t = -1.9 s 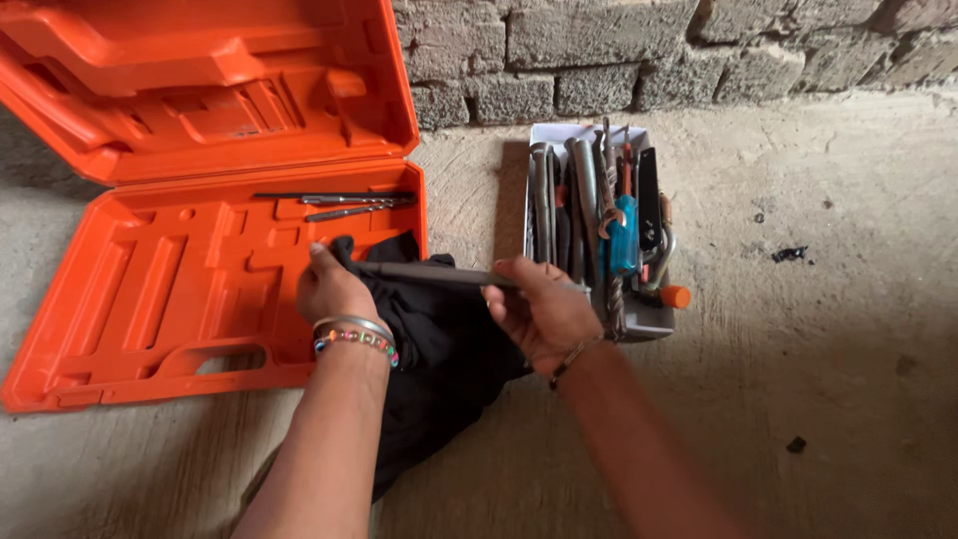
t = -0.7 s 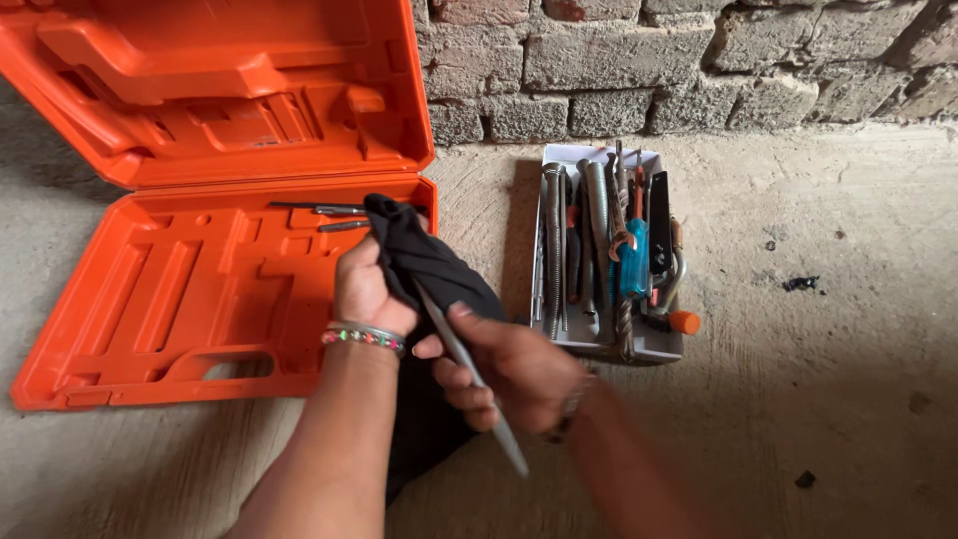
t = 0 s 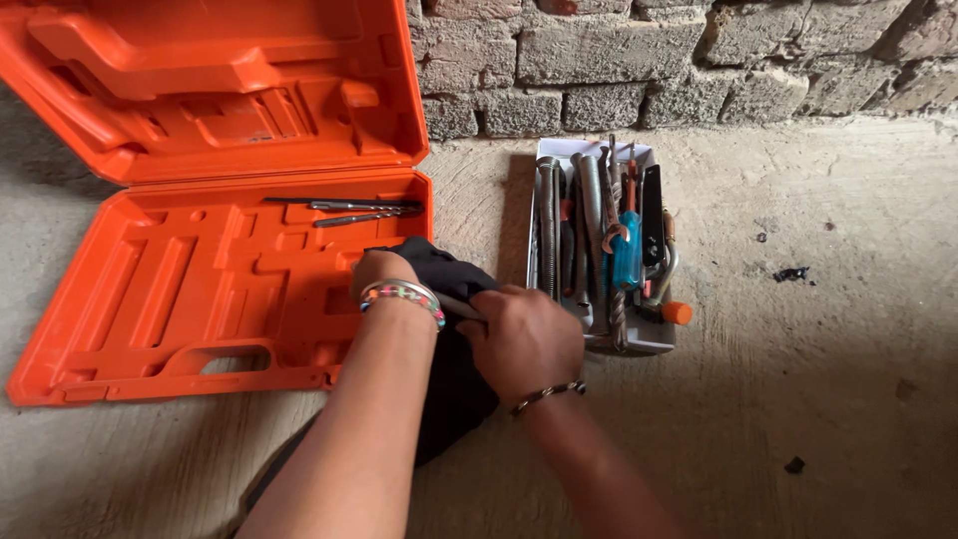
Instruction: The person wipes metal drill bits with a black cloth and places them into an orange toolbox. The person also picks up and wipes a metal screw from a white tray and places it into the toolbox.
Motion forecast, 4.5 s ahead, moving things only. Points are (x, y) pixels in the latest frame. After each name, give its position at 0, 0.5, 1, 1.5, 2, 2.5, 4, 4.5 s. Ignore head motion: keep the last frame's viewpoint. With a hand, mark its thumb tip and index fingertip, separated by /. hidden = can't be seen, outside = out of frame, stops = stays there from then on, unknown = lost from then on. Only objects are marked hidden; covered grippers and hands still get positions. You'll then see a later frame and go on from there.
long gray metal chisel bit: (467, 311) (476, 289) (488, 283) (494, 276) (534, 264) (511, 225) (320, 227) (332, 230)
black cloth: (451, 367) (419, 359) (466, 362) (462, 368) (467, 366) (457, 362) stops
left hand: (363, 257)/(391, 261) (338, 212)/(360, 203) (427, 221)/(444, 219) (415, 236)/(419, 255) (500, 277)/(499, 267) (459, 210)/(465, 209) (290, 217)/(296, 224) (304, 224)/(312, 233)
right hand: (462, 324)/(478, 317) (489, 294)/(476, 334) (482, 280)/(491, 308) (484, 282)/(500, 286) (533, 276)/(541, 262) (524, 249)/(519, 218) (412, 231)/(410, 224) (419, 220)/(418, 218)

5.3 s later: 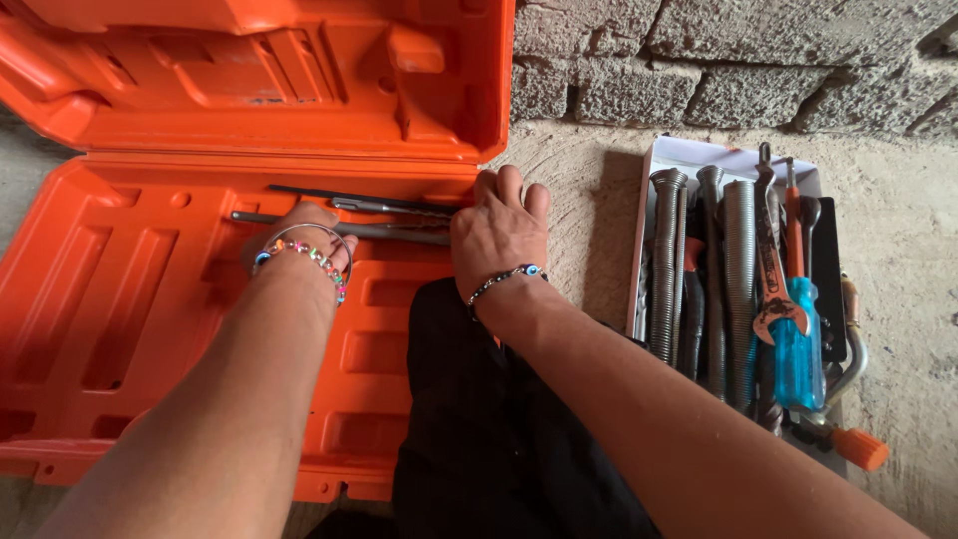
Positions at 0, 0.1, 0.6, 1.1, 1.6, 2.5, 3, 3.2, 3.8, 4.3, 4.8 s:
long gray metal chisel bit: (353, 229) (355, 232) (355, 236) (357, 240) (349, 245) (351, 242) (349, 248) (350, 260) stops
left hand: (327, 213)/(326, 221) (325, 215)/(325, 220) (325, 223)/(328, 232) (328, 229)/(332, 236) (275, 265)/(261, 239) (308, 259)/(273, 234) (303, 260)/(252, 213) (317, 252)/(259, 196) (615, 322)/(595, 283) (613, 437)/(592, 411) (633, 426)/(618, 392)
right hand: (475, 241)/(478, 236) (474, 242)/(474, 235) (474, 240)/(473, 236) (472, 239)/(471, 242) (458, 246)/(461, 252) (467, 248)/(473, 253) (463, 258)/(452, 242) (487, 243)/(473, 216) (647, 310)/(634, 290) (688, 423)/(667, 387) (674, 466)/(640, 427)

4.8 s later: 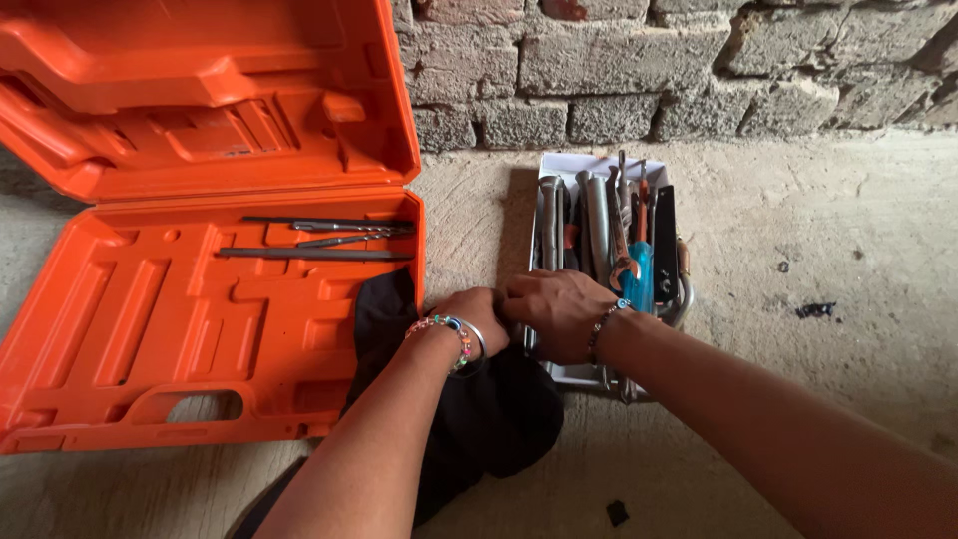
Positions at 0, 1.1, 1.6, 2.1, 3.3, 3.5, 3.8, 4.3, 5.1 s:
left hand: (515, 329)/(510, 314) (504, 300)/(513, 264) (518, 266)/(536, 234) (550, 242)/(538, 233) (531, 225)/(548, 207) (546, 201)/(557, 188) (544, 230)/(530, 198) (536, 204)/(535, 210) (527, 234)/(532, 226)
right hand: (533, 342)/(510, 320) (530, 332)/(496, 283) (546, 282)/(540, 239) (558, 295)/(542, 199) (573, 244)/(585, 206) (574, 243)/(584, 207) (568, 228)/(575, 202) (561, 228)/(564, 184) (525, 206)/(523, 205)

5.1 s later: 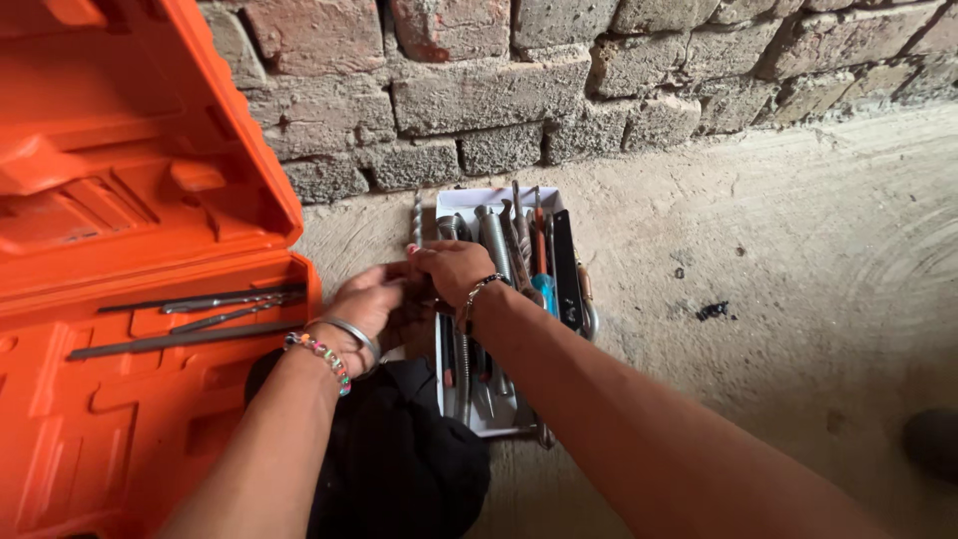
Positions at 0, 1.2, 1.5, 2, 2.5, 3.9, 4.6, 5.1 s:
black cloth: (392, 449) (368, 411) (377, 419) (376, 427) (390, 429) (368, 418) (364, 424) (389, 411)
silver twist drill bit: (416, 247) (401, 329) (400, 339) (398, 351) (396, 339) (401, 355) (380, 367) (383, 326)
left hand: (415, 281)/(421, 271) (312, 279)/(312, 304) (333, 279)/(348, 289) (327, 303)/(366, 301) (373, 300)/(389, 292) (310, 281)/(316, 264) (302, 279)/(333, 287) (297, 282)/(302, 308)
right hand: (413, 250)/(413, 248) (385, 330)/(389, 332) (382, 326)/(388, 353) (379, 335)/(389, 364) (382, 327)/(399, 362) (382, 321)/(365, 354) (370, 338)/(349, 377) (383, 351)/(397, 346)

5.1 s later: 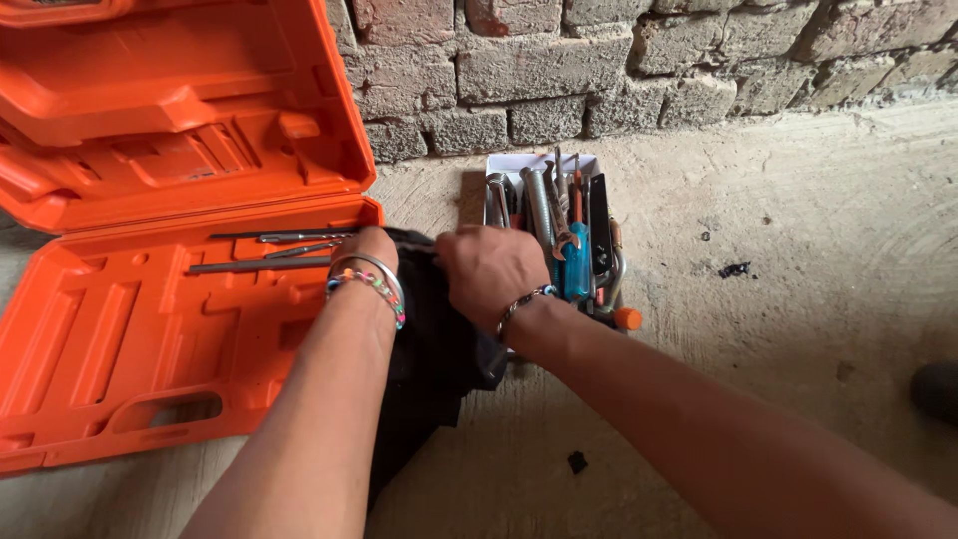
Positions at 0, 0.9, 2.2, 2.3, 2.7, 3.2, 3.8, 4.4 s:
black cloth: (427, 359) (399, 365) (392, 374) (393, 373) (390, 371) (383, 370) (394, 370) (391, 371)
silver twist drill bit: (437, 256) (409, 271) (389, 268) (393, 256) (384, 264) (377, 255) (380, 250) (390, 244)
left hand: (366, 221)/(367, 247) (355, 203)/(368, 215) (331, 202)/(337, 230) (327, 200)/(352, 212) (342, 203)/(347, 212) (357, 224)/(361, 226) (344, 208)/(341, 214) (372, 229)/(374, 231)
right hand: (443, 262)/(452, 262) (386, 267)/(393, 282) (378, 275)/(396, 263) (383, 264)/(401, 254) (354, 265)/(378, 270) (370, 248)/(371, 272) (373, 235)/(367, 268) (393, 231)/(390, 258)

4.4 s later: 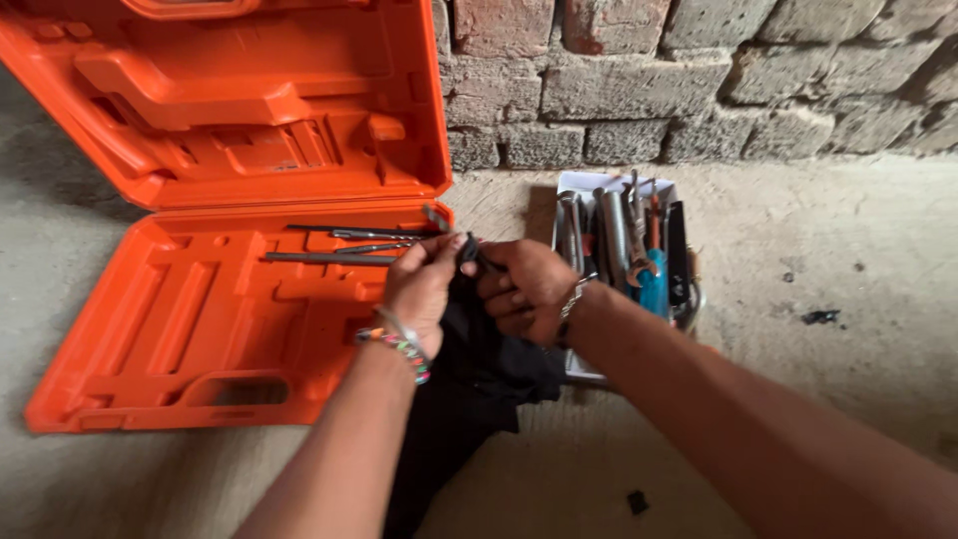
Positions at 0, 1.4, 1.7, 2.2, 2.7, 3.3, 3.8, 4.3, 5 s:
black cloth: (467, 382) (480, 368) (476, 366) (464, 359) (475, 372) (477, 365) (465, 372) (468, 365) (483, 371)
silver twist drill bit: (477, 255) hidden (479, 271) (480, 268) (488, 288) (488, 279) (476, 300) (485, 260) (481, 274)
left hand: (460, 238)/(461, 240) (442, 233)/(442, 224) (433, 233)/(448, 222) (399, 223)/(429, 214) (457, 233)/(464, 211) (451, 229)/(461, 211) (429, 237)/(439, 219) (412, 241)/(426, 233) (451, 243)/(461, 235)
right hand: (481, 242)/(479, 269) (469, 253)/(477, 289) (486, 260)/(483, 284) (490, 270)/(485, 287) (483, 280)/(474, 302) (494, 267)/(486, 300) (478, 313)/(491, 315) (499, 263)/(516, 277) (486, 289)/(494, 299)

